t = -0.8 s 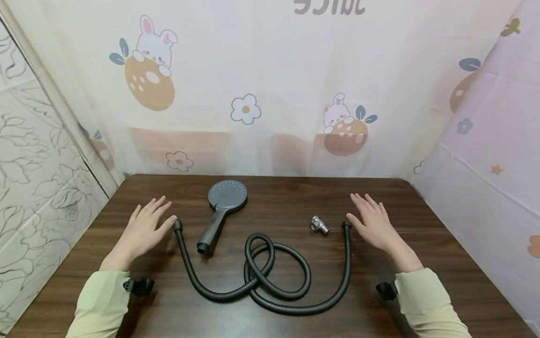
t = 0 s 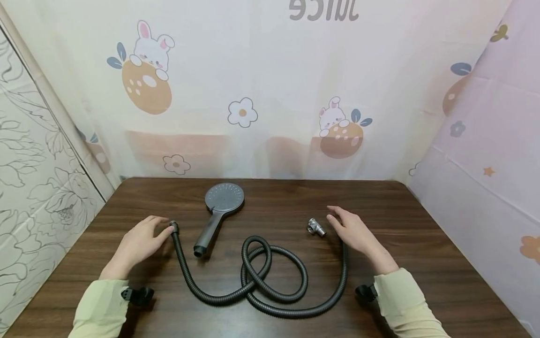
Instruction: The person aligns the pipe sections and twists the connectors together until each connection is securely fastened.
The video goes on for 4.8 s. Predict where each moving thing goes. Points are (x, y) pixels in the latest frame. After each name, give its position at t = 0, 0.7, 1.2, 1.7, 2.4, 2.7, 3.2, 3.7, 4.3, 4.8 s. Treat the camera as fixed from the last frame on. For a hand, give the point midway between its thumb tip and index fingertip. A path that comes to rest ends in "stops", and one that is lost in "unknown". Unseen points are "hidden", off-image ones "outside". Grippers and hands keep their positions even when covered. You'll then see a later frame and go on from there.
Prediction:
dark ribbed shower hose: (252, 284) (252, 284) (252, 284) (252, 284) (252, 284) (252, 284) (252, 284) (248, 288) (245, 292) (244, 292)
right hand: (336, 212) (314, 212) (296, 211) (278, 214) (259, 211) (251, 211) (244, 211) (235, 214) (224, 221) (217, 225)

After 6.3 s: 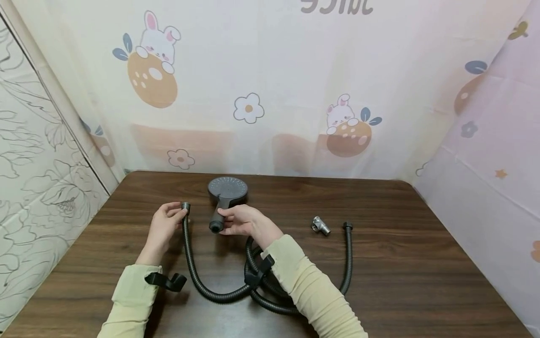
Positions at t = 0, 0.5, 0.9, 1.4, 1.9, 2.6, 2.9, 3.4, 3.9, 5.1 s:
gray handheld shower head: (224, 199) (230, 189) (238, 181) (242, 174) (249, 171) (256, 161) (258, 161) (259, 157) stops
left hand: (189, 205) (195, 207) (200, 207) (204, 202) (216, 204) (223, 205) (225, 205) stops
right hand: (226, 211) (230, 203) (235, 196) (239, 189) (243, 183) (250, 173) stops

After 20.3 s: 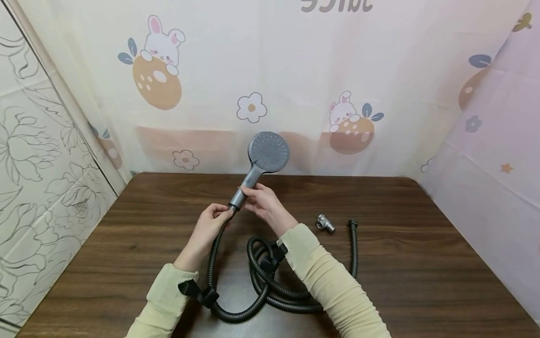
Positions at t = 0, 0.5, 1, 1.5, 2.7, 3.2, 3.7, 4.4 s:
gray handheld shower head: (256, 170) (254, 176) (253, 182) (253, 186) (252, 196) stops
left hand: (238, 212) (235, 213) (235, 217) (234, 218) (236, 227) (235, 230) (234, 233) (233, 234)
right hand: (251, 185) (250, 189) (251, 195) (251, 199) (251, 209) (253, 211) (253, 212) (264, 203)

